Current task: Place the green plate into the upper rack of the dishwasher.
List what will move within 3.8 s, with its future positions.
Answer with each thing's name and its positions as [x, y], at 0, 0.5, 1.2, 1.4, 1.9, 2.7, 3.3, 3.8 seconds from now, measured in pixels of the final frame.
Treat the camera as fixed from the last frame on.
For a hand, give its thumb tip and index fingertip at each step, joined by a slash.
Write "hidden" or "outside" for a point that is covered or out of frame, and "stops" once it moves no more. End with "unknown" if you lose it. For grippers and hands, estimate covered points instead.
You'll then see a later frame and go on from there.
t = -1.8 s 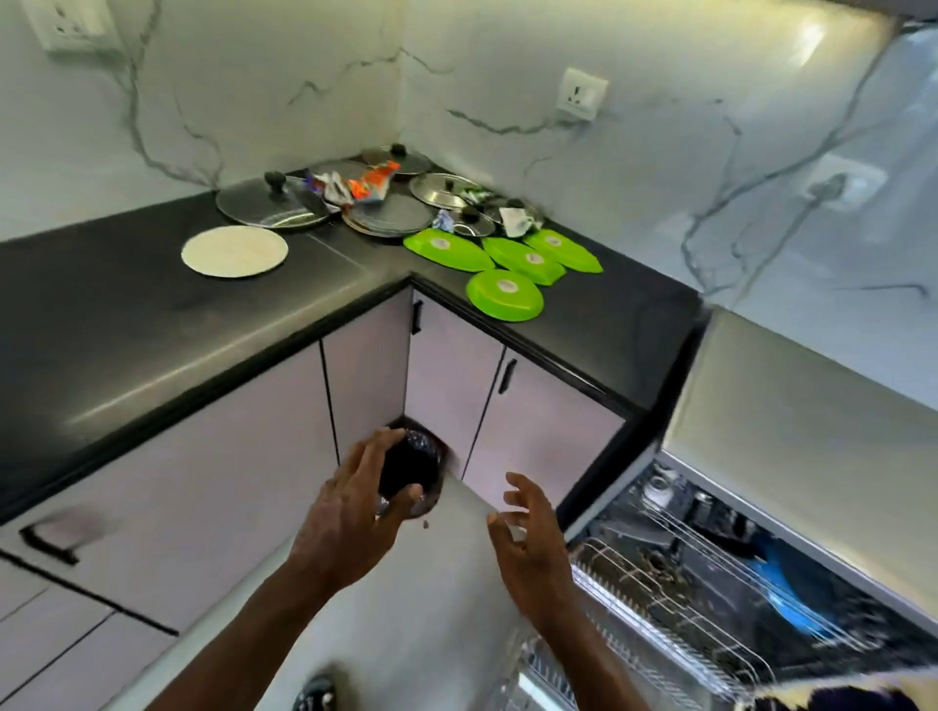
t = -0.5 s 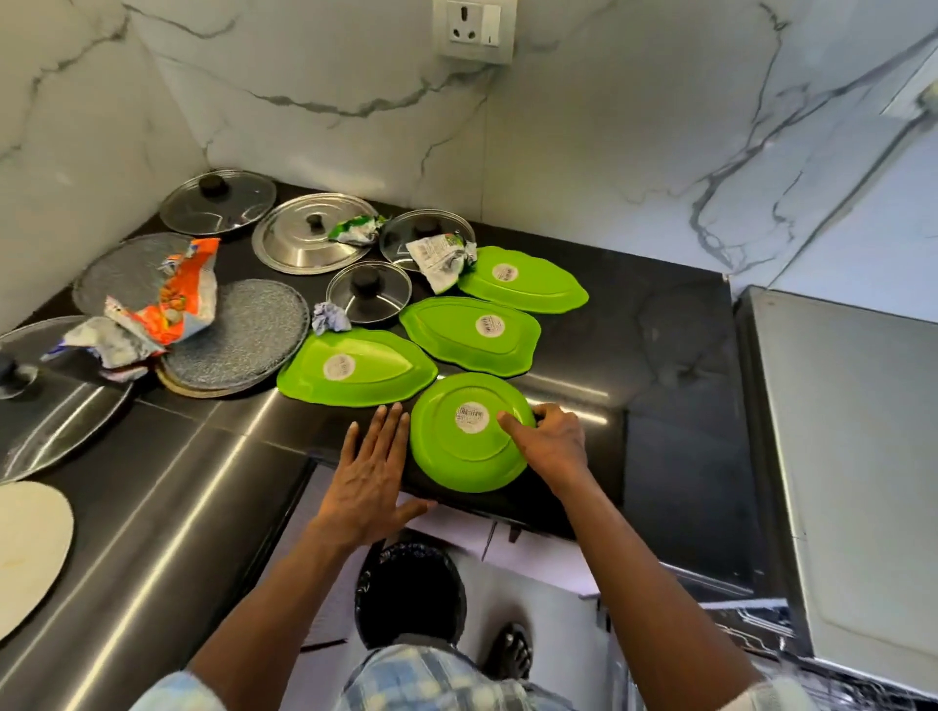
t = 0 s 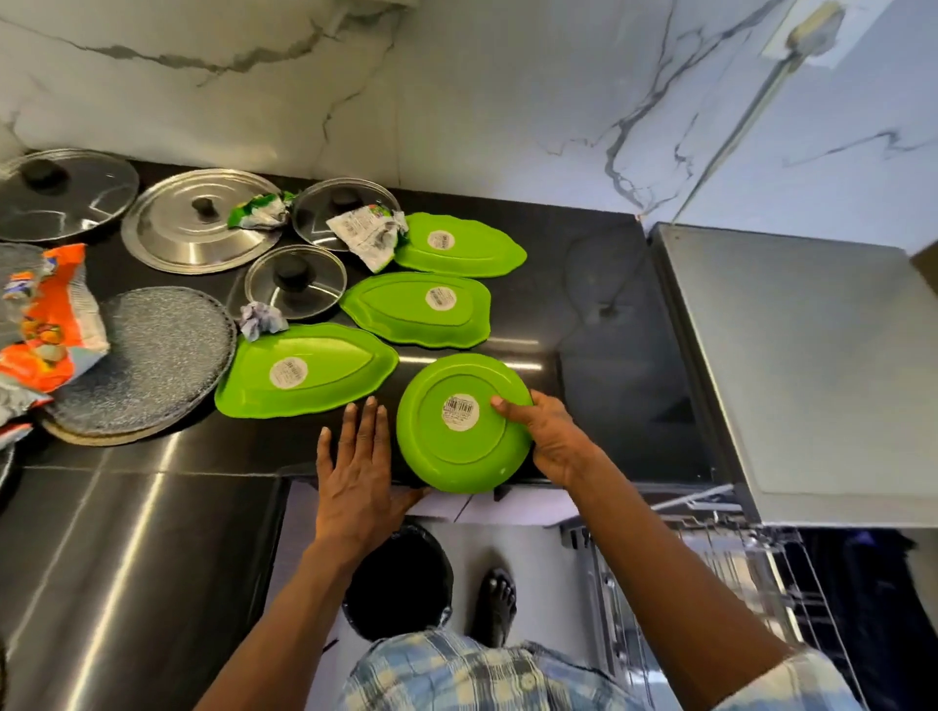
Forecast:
round green plate: [463, 422] [724, 671] [738, 634] [695, 600] [670, 585] hidden hidden hidden
green leaf-shaped plate: [418, 309] [418, 309] [418, 309] [418, 309] [418, 309] [418, 309] [418, 309] [428, 334]
left hand: [429, 487]/[378, 418] [545, 572]/[550, 509] [662, 671]/[626, 633] [641, 648]/[615, 612] [637, 648]/[629, 624] [568, 512]/[559, 483] [436, 444]/[413, 410] [435, 443]/[410, 410]
right hand: [491, 412]/[493, 400] [728, 674]/[731, 655] [724, 627]/[730, 623] [687, 586]/[691, 578] [657, 571]/[664, 558] [656, 527]/[646, 519] [434, 335]/[454, 280] [440, 371]/[455, 294]

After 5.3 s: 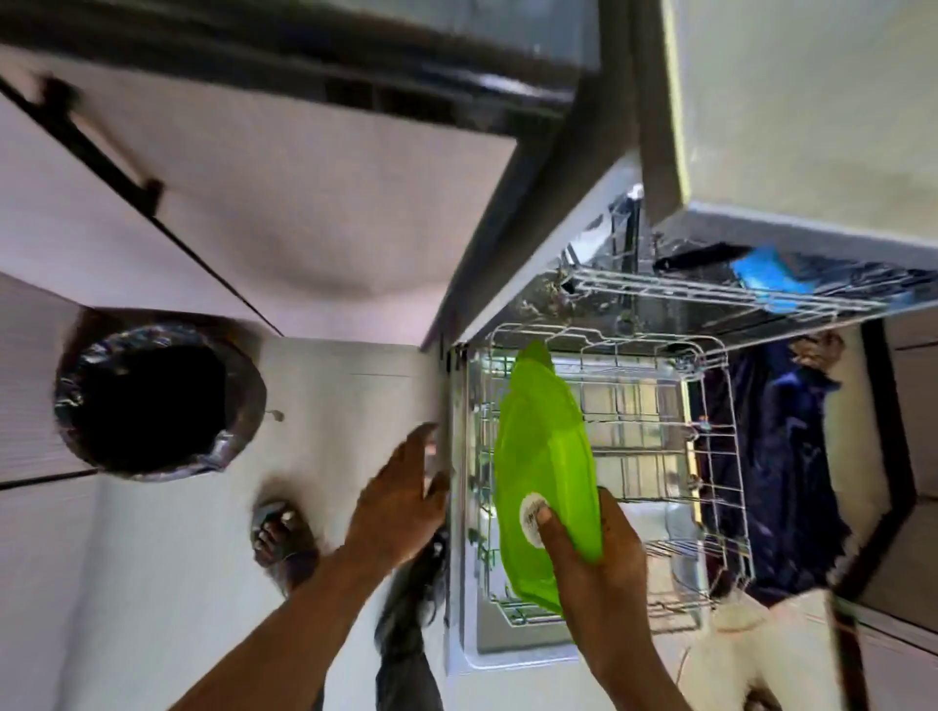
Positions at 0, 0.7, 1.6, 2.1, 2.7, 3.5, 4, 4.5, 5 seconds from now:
green leaf-shaped plate: [545, 476] [516, 374] [517, 398] stops
green leaf-shaped plate: outside outside outside outside outside outside hidden [620, 497] [573, 385]
left hand: [447, 469]/[433, 421] [495, 477]/[490, 449] [430, 430]/[426, 404] outside outside outside outside [460, 497]/[448, 452] [489, 474]/[488, 446]
right hand: [538, 506]/[551, 493] [517, 410]/[530, 398] [547, 415]/[540, 405] outside outside outside unknown

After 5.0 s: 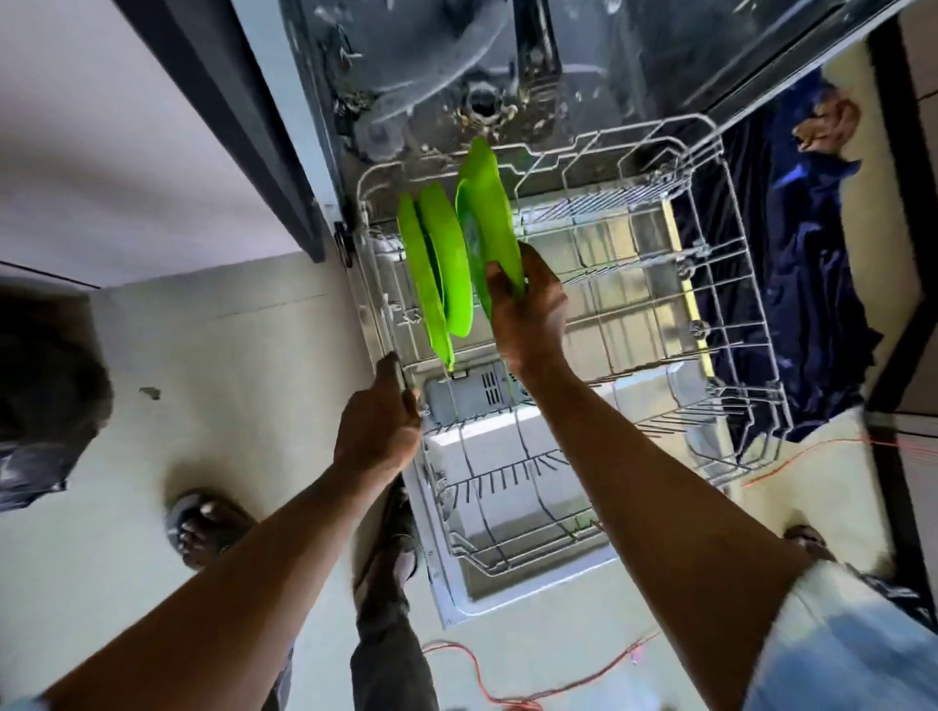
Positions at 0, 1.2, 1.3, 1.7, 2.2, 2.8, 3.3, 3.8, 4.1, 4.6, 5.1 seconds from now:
green leaf-shaped plate: [490, 227] [480, 253] stops
green leaf-shaped plate: hidden hidden hidden hidden hidden hidden hidden hidden hidden [424, 575] [598, 324]
left hand: [407, 397]/[399, 358] [376, 359]/[348, 316] [317, 331]/[294, 276] unknown
right hand: [496, 268]/[502, 258] [515, 261]/[533, 248] [532, 259]/[543, 236] unknown

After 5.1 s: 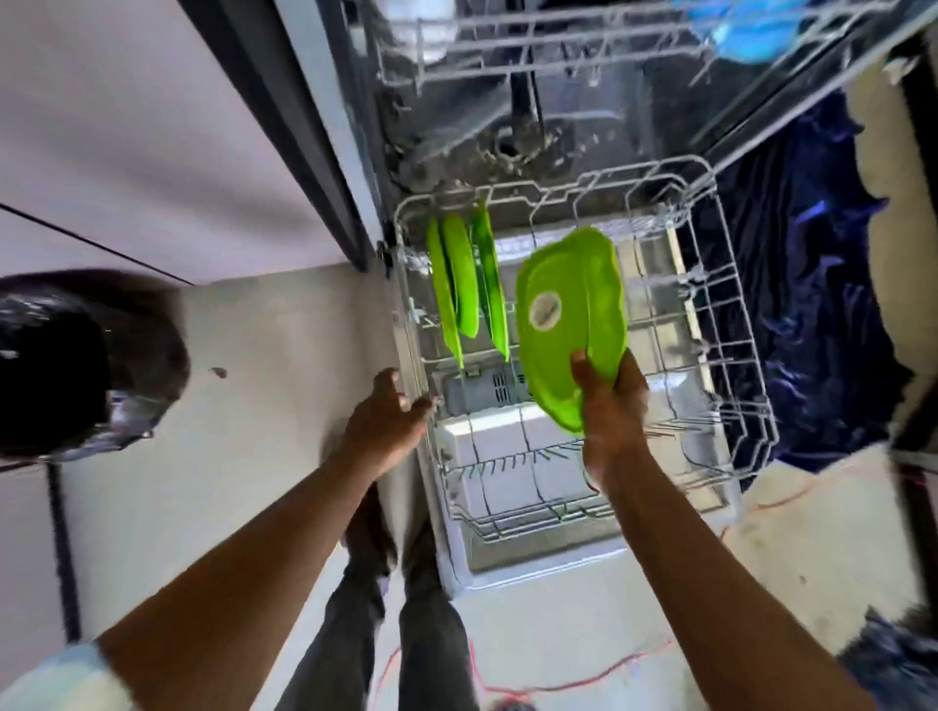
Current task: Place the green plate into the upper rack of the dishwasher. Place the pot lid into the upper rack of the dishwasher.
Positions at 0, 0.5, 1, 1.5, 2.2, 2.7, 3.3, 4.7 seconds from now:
green leaf-shaped plate: [572, 327] [523, 257] [515, 256] [525, 261] stops
left hand: [431, 392]/[397, 372] [431, 389]/[440, 374] [441, 389]/[436, 369] [185, 345]/[176, 302] unknown
right hand: [573, 358]/[585, 338] [522, 305]/[524, 314] [509, 310]/[520, 281] [432, 316]/[441, 265] unknown

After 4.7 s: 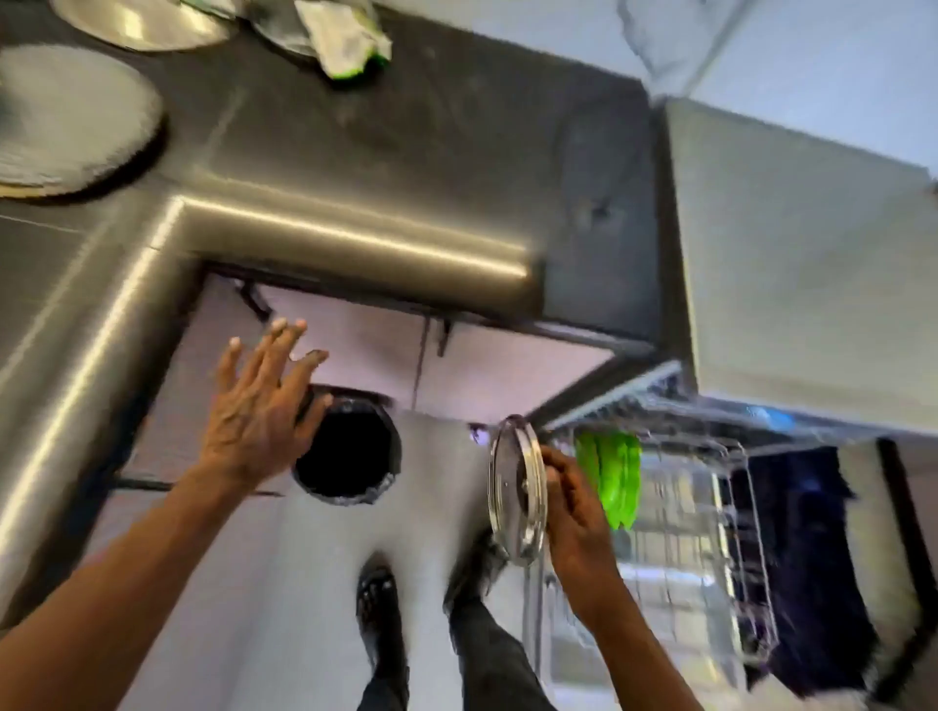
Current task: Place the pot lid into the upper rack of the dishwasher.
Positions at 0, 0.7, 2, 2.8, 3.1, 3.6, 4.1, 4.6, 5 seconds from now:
small glass pot lid: [517, 488] [600, 604] [589, 581] [587, 581] [588, 582] hidden hidden hidden hidden
tan speckled plate: [17, 188] [17, 188] [17, 188] [17, 188] [17, 188] [17, 188] [17, 188] [17, 188] outside
left hand: [323, 391]/[314, 353] [567, 595]/[550, 579] [567, 610]/[569, 595] [564, 606]/[570, 595] [565, 605]/[569, 595] [540, 533]/[536, 508] [193, 417]/[148, 373] [70, 384]/[5, 328] [68, 379]/[10, 333]
right hand: [544, 473]/[527, 458] [618, 602]/[613, 589] [601, 578]/[597, 565] [598, 581]/[593, 567] [599, 581]/[595, 567] [620, 574]/[617, 555] [409, 412]/[394, 408] [64, 185]/[77, 182] [4, 174]/[56, 147]

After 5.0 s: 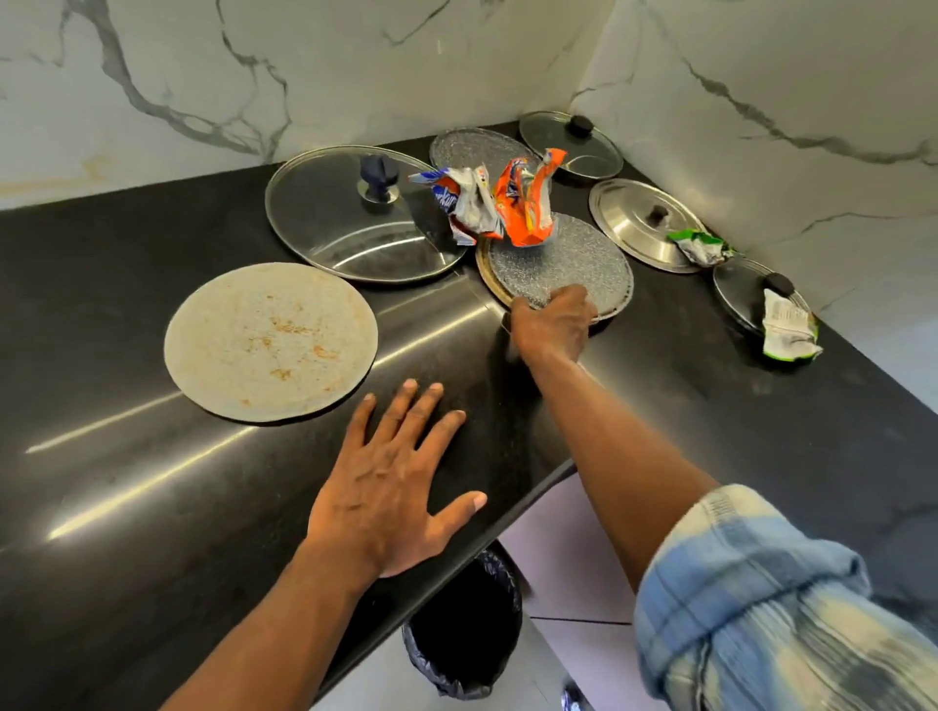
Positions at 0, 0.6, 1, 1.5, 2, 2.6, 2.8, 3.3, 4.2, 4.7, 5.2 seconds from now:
gray speckled plate: [560, 265] [588, 272] [575, 260] [608, 329] [793, 663] outside outside outside outside outside outside
tan speckled plate: [494, 279] [513, 289] [502, 270] [522, 326] [670, 618] outside outside outside outside outside outside
orange snack wrapper: [526, 198] [526, 222] [516, 195] [528, 238] [528, 238] hidden hidden hidden hidden hidden hidden
left hand: [480, 488]/[456, 408] [478, 486]/[454, 410] [479, 487]/[454, 410] [482, 486]/[461, 405] [627, 657]/[612, 586] outside outside outside outside outside outside
right hand: [523, 294]/[562, 295] [560, 289]/[622, 316] [571, 286]/[584, 294] [628, 368]/[626, 356] outside outside outside outside outside outside outside

